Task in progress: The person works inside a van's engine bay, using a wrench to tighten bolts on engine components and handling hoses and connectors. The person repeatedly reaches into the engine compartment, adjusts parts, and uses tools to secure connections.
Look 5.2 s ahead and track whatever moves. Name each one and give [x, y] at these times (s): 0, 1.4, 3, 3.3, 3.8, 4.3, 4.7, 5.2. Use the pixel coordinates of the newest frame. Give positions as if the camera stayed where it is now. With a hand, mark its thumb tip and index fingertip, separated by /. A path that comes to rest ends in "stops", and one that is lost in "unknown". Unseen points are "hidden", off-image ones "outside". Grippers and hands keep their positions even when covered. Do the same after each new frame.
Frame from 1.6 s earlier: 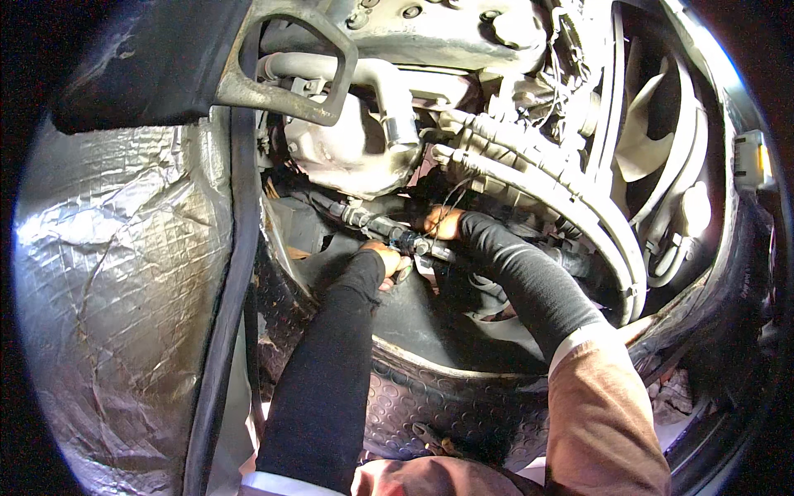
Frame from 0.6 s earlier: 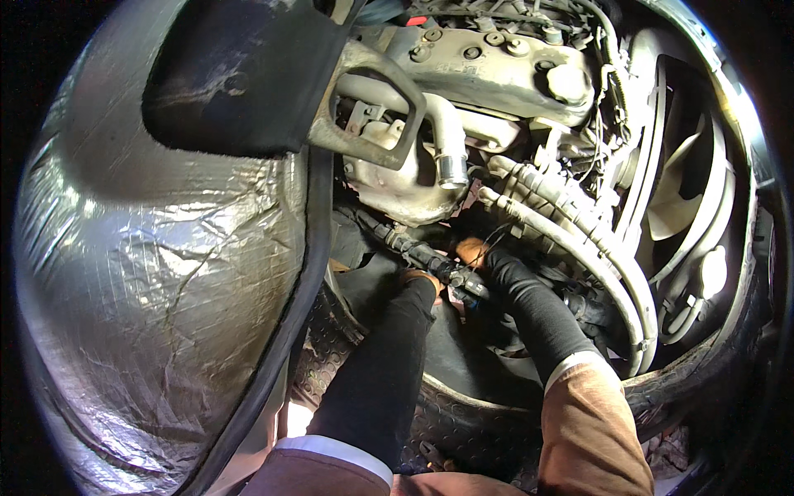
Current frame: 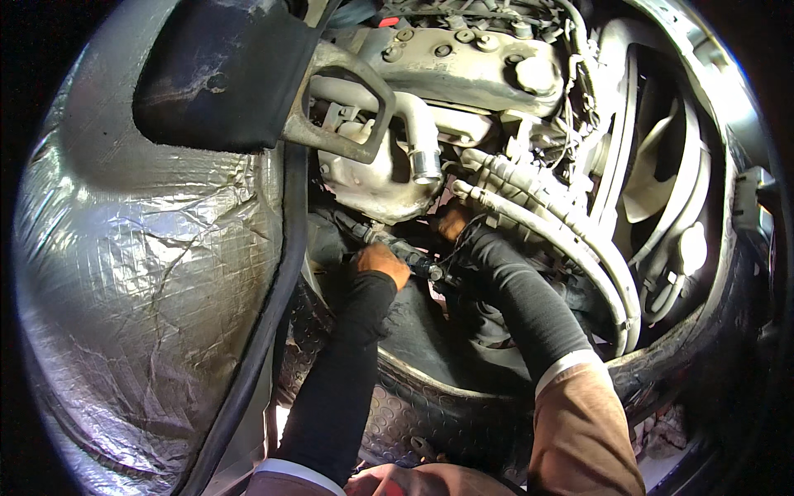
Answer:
left hand: [405, 268]/[394, 260] [423, 285]/[411, 285] [440, 192]/[423, 196] [450, 179]/[432, 182] [426, 325]/[423, 312] [419, 436]/[425, 433] [407, 445]/[417, 447] [396, 424]/[401, 416]
right hand: [431, 222]/[441, 213] [419, 250]/[411, 244] [463, 177]/[471, 168] [471, 178]/[479, 169] [472, 226]/[480, 217] [480, 367]/[481, 349] [455, 449]/[469, 446] [462, 445]/[474, 439]

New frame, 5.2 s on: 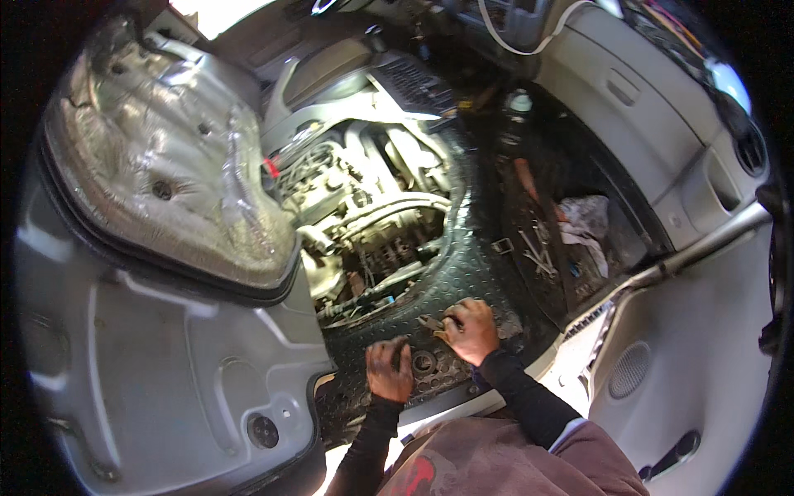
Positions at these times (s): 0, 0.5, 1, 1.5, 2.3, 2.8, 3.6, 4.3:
curved orange rubber hose: [528, 185] [528, 185] [528, 185] [528, 185] [524, 194] [533, 193] [532, 179] [494, 197]
left hand: [403, 348]/[400, 340] [355, 284]/[348, 281] [367, 282]/[362, 281] [360, 283]/[345, 279] [361, 297]/[346, 289] [362, 298]/[349, 289] [369, 294]/[355, 283] [511, 200]/[483, 190]
right hand: [447, 322]/[451, 315] [467, 293]/[468, 282] [468, 299]/[468, 287] [464, 297]/[465, 284] [535, 224]/[548, 208] [535, 213]/[542, 201] [533, 203]/[541, 181] [526, 227]/[526, 195]

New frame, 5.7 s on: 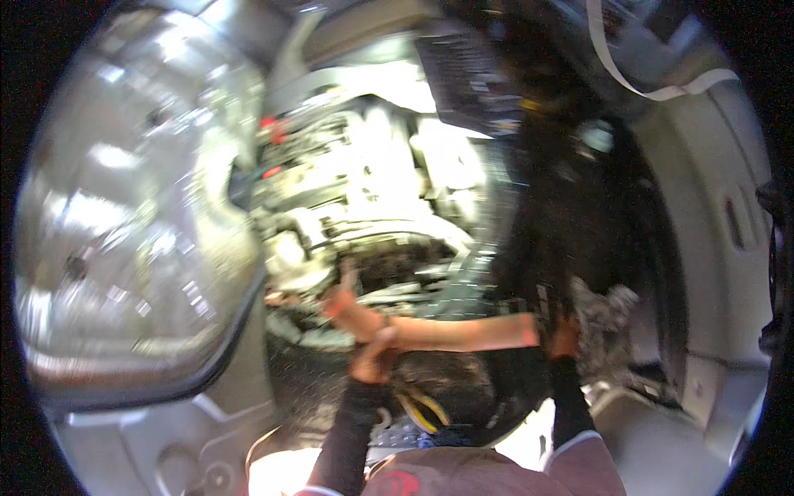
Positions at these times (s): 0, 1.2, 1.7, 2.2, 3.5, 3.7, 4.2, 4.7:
curved orange rubber hose: [428, 334] [440, 369] [454, 386] [416, 330] [381, 287] [377, 290] [382, 289] [386, 287]
metal hose clamp: [386, 325] [406, 359] [430, 392] [368, 314] [349, 277] [347, 278] [355, 276] [360, 274]
metal hose clamp: hidden [548, 369] [555, 354] [501, 308] hidden hidden hidden hidden
left hand: [395, 325]/[405, 315] [409, 375]/[406, 349] [416, 436]/[424, 371] [351, 305]/[364, 305] [343, 264]/[329, 271] [342, 270]/[337, 270] [355, 265]/[340, 276] [359, 264]/[347, 272]
right hand: [556, 329]/[570, 303] [539, 390]/[552, 349] [562, 352]/[560, 334] [474, 328]/[495, 297] [444, 289]/[444, 280] [444, 298]/[443, 289] [446, 298]/[449, 289] [449, 293]/[452, 284]

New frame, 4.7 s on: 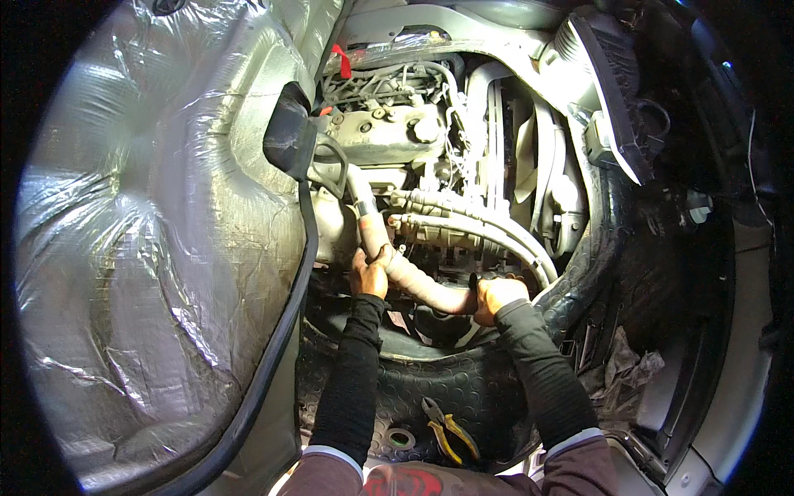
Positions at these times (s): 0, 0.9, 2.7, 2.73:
curved orange rubber hose: [412, 280] [418, 269] [390, 262] [390, 263]
left hand: [385, 246]/[364, 249] [383, 212]/[366, 238] [481, 316]/[476, 278] [480, 316]/[475, 279]
right hand: [483, 306]/[486, 296] [483, 285]/[482, 276] [480, 345]/[484, 324] [480, 346]/[484, 326]

